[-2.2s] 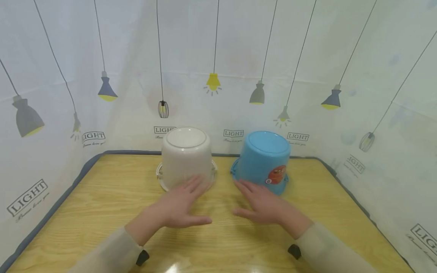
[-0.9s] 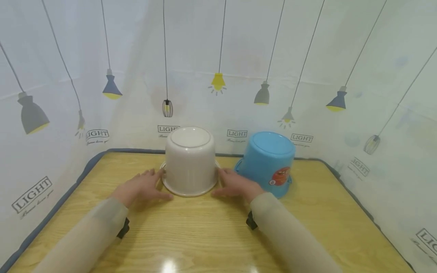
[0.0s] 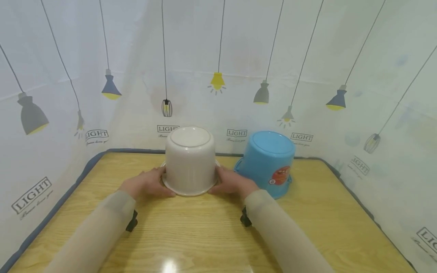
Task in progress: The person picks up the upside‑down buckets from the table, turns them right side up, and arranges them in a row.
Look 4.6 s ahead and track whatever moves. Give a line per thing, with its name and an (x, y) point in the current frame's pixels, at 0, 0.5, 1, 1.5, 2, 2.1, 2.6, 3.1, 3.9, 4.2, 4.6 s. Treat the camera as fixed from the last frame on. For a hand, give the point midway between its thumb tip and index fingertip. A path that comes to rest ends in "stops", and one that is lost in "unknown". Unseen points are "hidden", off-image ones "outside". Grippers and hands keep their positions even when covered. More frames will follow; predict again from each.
white plastic bucket: (190, 161) (188, 159) (186, 155) (185, 152) (185, 152) (185, 150) (184, 144) (185, 140) (186, 129) (186, 128) (186, 134)
left hand: (176, 177) (173, 177) (170, 174) (168, 171) (167, 170) (166, 169) (163, 162) (160, 159) (159, 153) stops
right hand: (210, 174) (209, 173) (210, 170) (211, 166) (211, 165) (211, 165) (212, 162) (216, 158) (219, 153) stops

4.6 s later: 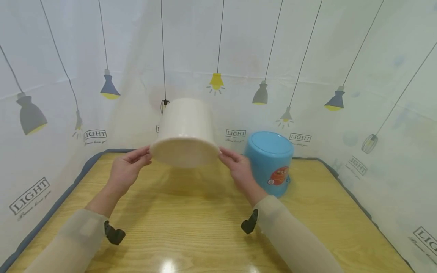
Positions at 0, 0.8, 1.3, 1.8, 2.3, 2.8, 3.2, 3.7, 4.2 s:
white plastic bucket: (185, 134) (185, 148) (186, 149) (186, 149) (187, 151) (186, 153) (185, 155) stops
left hand: (156, 151) (156, 148) (158, 148) (157, 144) (158, 138) (158, 137) (157, 138) (156, 138) (147, 134)
right hand: (220, 151) (219, 147) (221, 148) (221, 146) (223, 139) (219, 137) (217, 136) (215, 134) (223, 133)

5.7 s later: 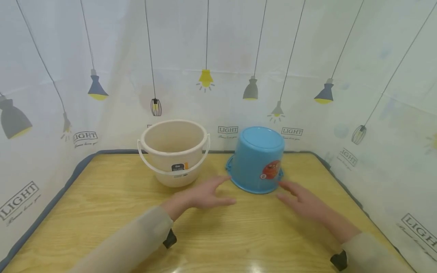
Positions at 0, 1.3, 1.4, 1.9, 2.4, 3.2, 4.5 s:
blue plastic bucket: (257, 160) (258, 160) (258, 160) (257, 160) (258, 159) (258, 152) (263, 137)
left hand: (234, 184) (232, 173) (233, 173) (233, 172) (234, 171) (236, 163) (235, 156)
right hand: (275, 184) (274, 177) (274, 177) (274, 177) (275, 177) (279, 171) (289, 161)

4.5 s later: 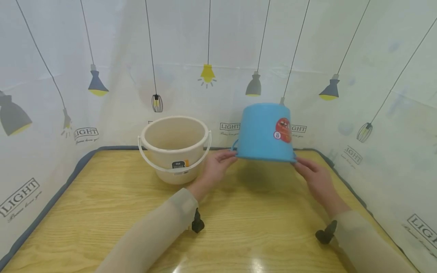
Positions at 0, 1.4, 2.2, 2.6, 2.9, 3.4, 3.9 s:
blue plastic bucket: (266, 135) (270, 156) (271, 154) (270, 152) (269, 152) (267, 153) (262, 153)
left hand: (237, 154) (239, 152) (237, 138) (236, 132) (236, 130) (235, 129) (232, 129)
right hand: (292, 159) (300, 155) (300, 146) (299, 140) (299, 136) (295, 134) (290, 135)

